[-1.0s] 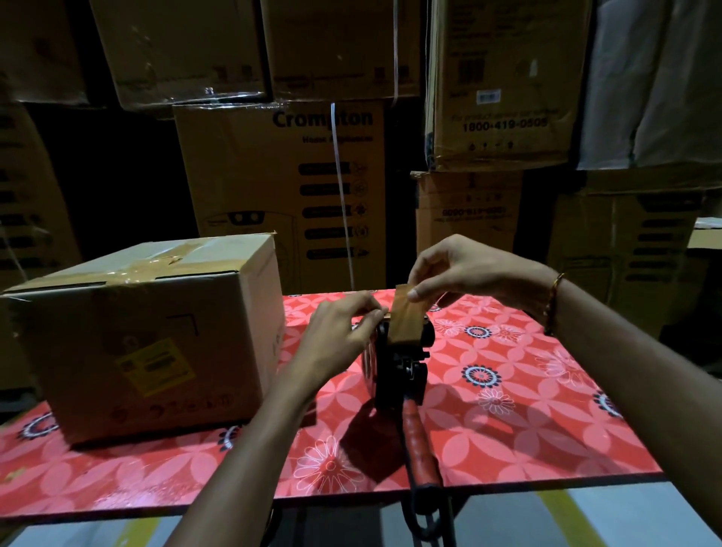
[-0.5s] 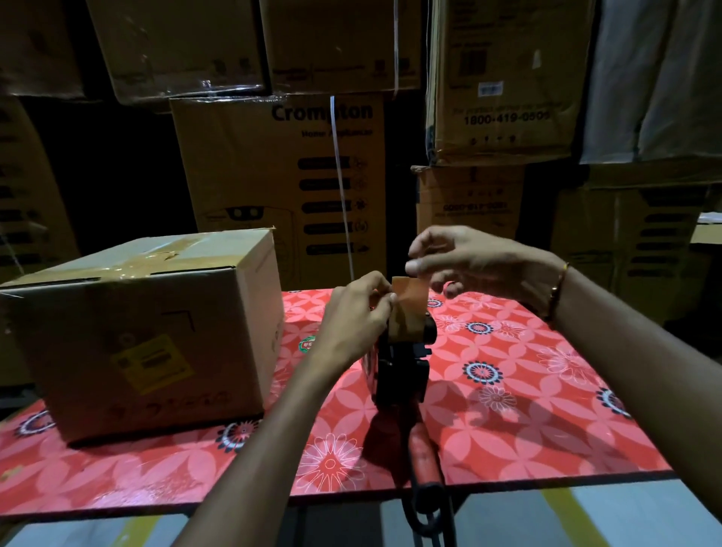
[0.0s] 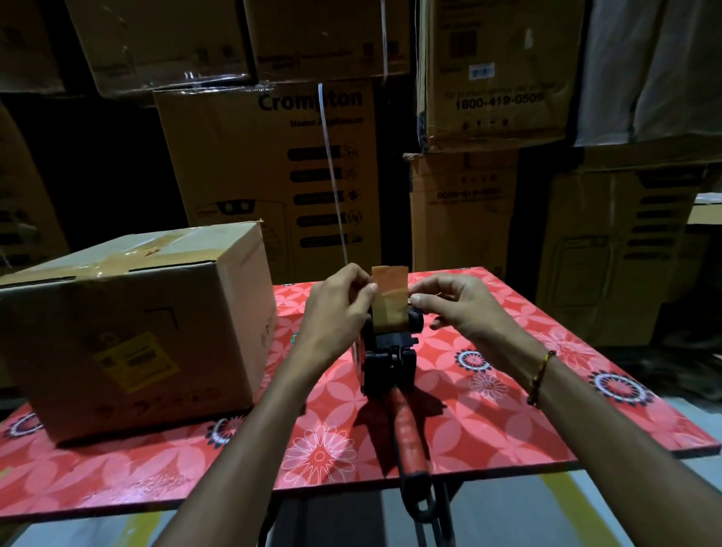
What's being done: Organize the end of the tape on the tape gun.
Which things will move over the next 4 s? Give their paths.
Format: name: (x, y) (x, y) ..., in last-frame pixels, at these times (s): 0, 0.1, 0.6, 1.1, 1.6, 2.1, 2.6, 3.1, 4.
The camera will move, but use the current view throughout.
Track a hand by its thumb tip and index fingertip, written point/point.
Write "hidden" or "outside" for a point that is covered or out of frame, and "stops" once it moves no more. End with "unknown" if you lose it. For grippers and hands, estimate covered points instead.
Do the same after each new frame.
left hand: (373, 282)/(371, 288) (373, 282)/(371, 288) (373, 291)/(376, 301) (375, 301)/(376, 301) (368, 300)/(375, 295) (364, 293)/(375, 296) (377, 284)/(377, 307) (395, 296)/(390, 309) (392, 299)/(389, 308)

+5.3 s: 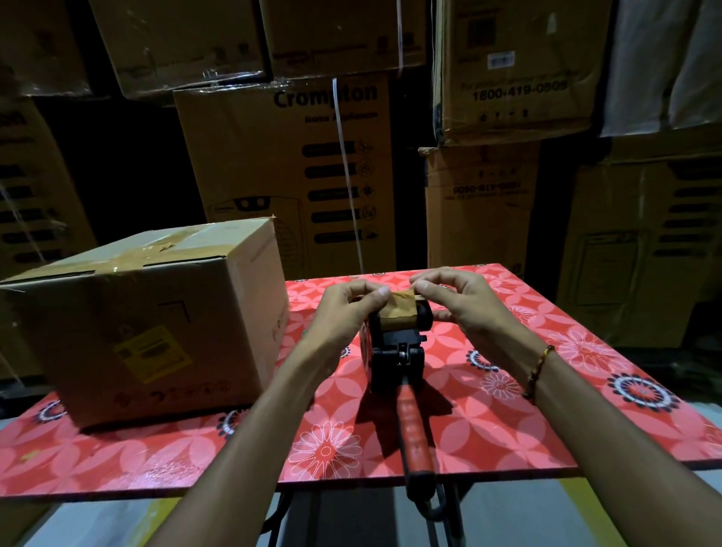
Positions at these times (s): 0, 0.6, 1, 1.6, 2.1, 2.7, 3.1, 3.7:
red and black tape gun with brown tape: (397, 359) (398, 363) (398, 363) (398, 364) (393, 356) (414, 331) (442, 305) (459, 314)
left hand: (389, 291)/(393, 301) (394, 285)/(398, 295) (394, 304)/(396, 303) (389, 291)/(390, 297) (347, 306)/(348, 313) (355, 304)/(365, 301) (392, 306)/(406, 299) (414, 317)/(418, 304)
right hand: (415, 284)/(411, 291) (400, 287)/(406, 297) (408, 285)/(404, 291) (386, 395)/(405, 378) (389, 388)/(397, 395) (407, 356)/(414, 345) (441, 330)/(441, 313) (457, 331)/(464, 319)

